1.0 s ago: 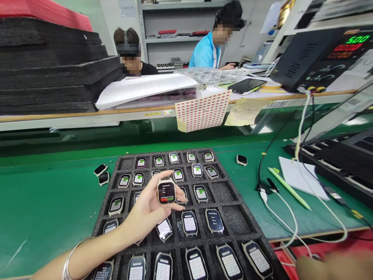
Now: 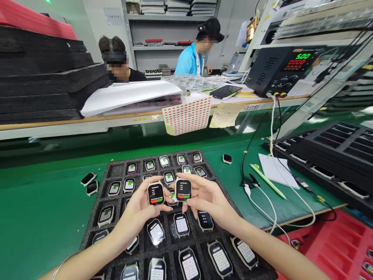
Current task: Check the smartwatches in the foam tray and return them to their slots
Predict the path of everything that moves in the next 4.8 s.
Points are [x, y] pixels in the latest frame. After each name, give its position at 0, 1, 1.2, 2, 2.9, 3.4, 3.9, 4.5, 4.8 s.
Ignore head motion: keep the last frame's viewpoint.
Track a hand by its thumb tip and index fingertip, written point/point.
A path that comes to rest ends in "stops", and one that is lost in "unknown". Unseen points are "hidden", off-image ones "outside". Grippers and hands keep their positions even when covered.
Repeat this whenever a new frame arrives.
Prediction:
silver smartwatch: [156, 194] [157, 198] [157, 196] [171, 205] [209, 190] stops
silver smartwatch: [183, 189] [185, 194] [185, 193] [207, 185] [202, 170] stops
silver smartwatch: [181, 224] [181, 224] [181, 224] [181, 224] [181, 224] [181, 224] [168, 191] [154, 180] [149, 175]
silver smartwatch: [205, 219] [205, 219] [205, 219] [205, 219] [205, 219] [205, 219] [191, 190] [181, 171] [171, 167]
black foam slotted tray: [167, 219] [167, 219] [167, 219] [167, 219] [163, 200] [161, 193] stops
left hand: [165, 205]/[164, 178] [165, 193]/[168, 183] [167, 199]/[167, 180] [183, 218]/[178, 181] [224, 222]/[218, 199] [169, 202]/[170, 192] [173, 197]/[170, 184] [163, 193]/[163, 174] [156, 185]/[158, 167]
right hand: [186, 198]/[178, 173] [188, 201]/[178, 177] [186, 203]/[179, 176] [208, 193]/[202, 177] unknown

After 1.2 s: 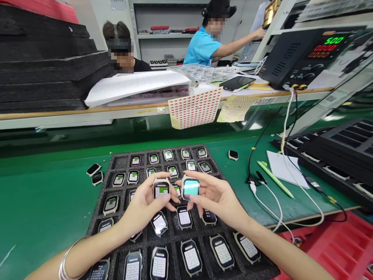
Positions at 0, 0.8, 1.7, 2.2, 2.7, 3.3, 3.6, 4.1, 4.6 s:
silver smartwatch: [161, 190] [175, 199] [214, 186] stops
silver smartwatch: [191, 188] [212, 180] [207, 165] stops
silver smartwatch: [184, 217] [184, 217] [184, 217] [184, 217] [173, 185] [160, 174] [154, 169] [160, 167] [159, 169]
silver smartwatch: [209, 215] [209, 215] [209, 215] [209, 215] [196, 185] [188, 165] [177, 161] [182, 165] [179, 166]
black foam slotted tray: [171, 212] [171, 212] [167, 193] [165, 186] [164, 184] stops
left hand: [173, 193]/[173, 175] [188, 213]/[184, 176] [229, 218]/[224, 195] [173, 195]/[174, 186] [177, 191]/[174, 178] [169, 187]/[168, 168] [161, 178]/[163, 161] [161, 178]/[162, 162] [163, 177]/[162, 164]
right hand: [192, 198]/[185, 171] [213, 189]/[207, 173] unknown

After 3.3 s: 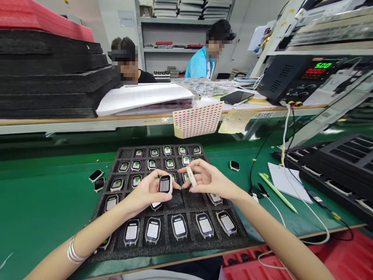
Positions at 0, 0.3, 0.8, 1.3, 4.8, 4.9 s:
silver smartwatch: [165, 184] [159, 178] [165, 176] [163, 177] hidden hidden
silver smartwatch: [191, 177] [181, 171] [185, 175] [182, 176] hidden [185, 167]
left hand: [172, 197]/[171, 178] [163, 188]/[165, 170] [163, 188]/[165, 171] [166, 187]/[165, 173] unknown
right hand: [192, 191]/[188, 171] [180, 182]/[176, 163] [178, 177]/[177, 170] [180, 178]/[176, 170] unknown

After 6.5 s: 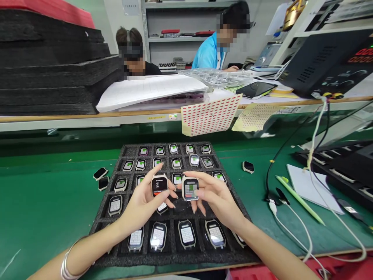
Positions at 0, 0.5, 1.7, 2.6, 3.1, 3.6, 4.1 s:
silver smartwatch: [160, 186] [159, 189] [185, 203] [178, 203] stops
silver smartwatch: [191, 189] [189, 191] [206, 202] hidden hidden hidden hidden
silver smartwatch: [162, 208] [162, 208] hidden [160, 197] [175, 182] [182, 184] [181, 185]
silver smartwatch: [139, 205] [139, 205] [139, 205] [136, 202] [137, 176] [153, 190] [152, 189]
left hand: [169, 190]/[163, 161] [168, 185]/[167, 167] [190, 211]/[189, 196] [140, 209]/[139, 201] [148, 187]/[146, 166] [157, 202]/[162, 178] [157, 187]/[161, 176]
right hand: [194, 189]/[185, 173] [192, 200]/[183, 174] [204, 208]/[192, 195] [160, 209]/[154, 190] [171, 194]/[171, 172] [180, 178]/[176, 173] [184, 181]/[177, 173]

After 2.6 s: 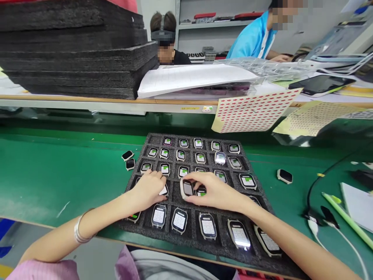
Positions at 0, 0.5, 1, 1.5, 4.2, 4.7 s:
silver smartwatch: [187, 189] [209, 177] [219, 181] [219, 181] [220, 183] [222, 183]
silver smartwatch: [163, 189] [175, 164] [185, 181] [185, 180] [157, 182] [191, 184]
left hand: [164, 196]/[164, 188] [184, 176]/[182, 156] [188, 193]/[194, 171] [190, 178]/[194, 169] [183, 200]/[173, 158] [201, 192]/[200, 167]
right hand: [186, 200]/[181, 181] [202, 188]/[201, 167] [215, 174]/[209, 169] [219, 178]/[211, 169] [217, 192]/[211, 167] [218, 180]/[213, 168]

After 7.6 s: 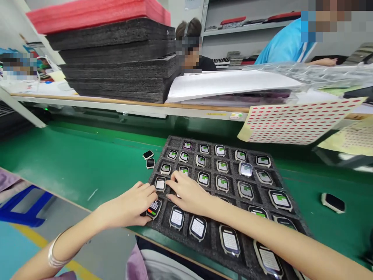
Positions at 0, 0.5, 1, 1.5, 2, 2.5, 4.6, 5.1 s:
silver smartwatch: [160, 184] [165, 183] [220, 180] [230, 173] [234, 173] [235, 178] hidden hidden
silver smartwatch: [154, 208] [154, 208] [204, 171] [204, 175] [207, 180] [206, 182] hidden hidden
left hand: [149, 212]/[155, 205] [152, 217]/[156, 203] [203, 184]/[206, 166] [215, 194]/[212, 161] [216, 190]/[214, 172] [214, 181]/[212, 175] unknown
right hand: [171, 195]/[170, 189] [166, 190]/[165, 177] [218, 189]/[211, 167] [229, 180]/[224, 159] [236, 177]/[229, 158] [236, 180]/[229, 161] unknown

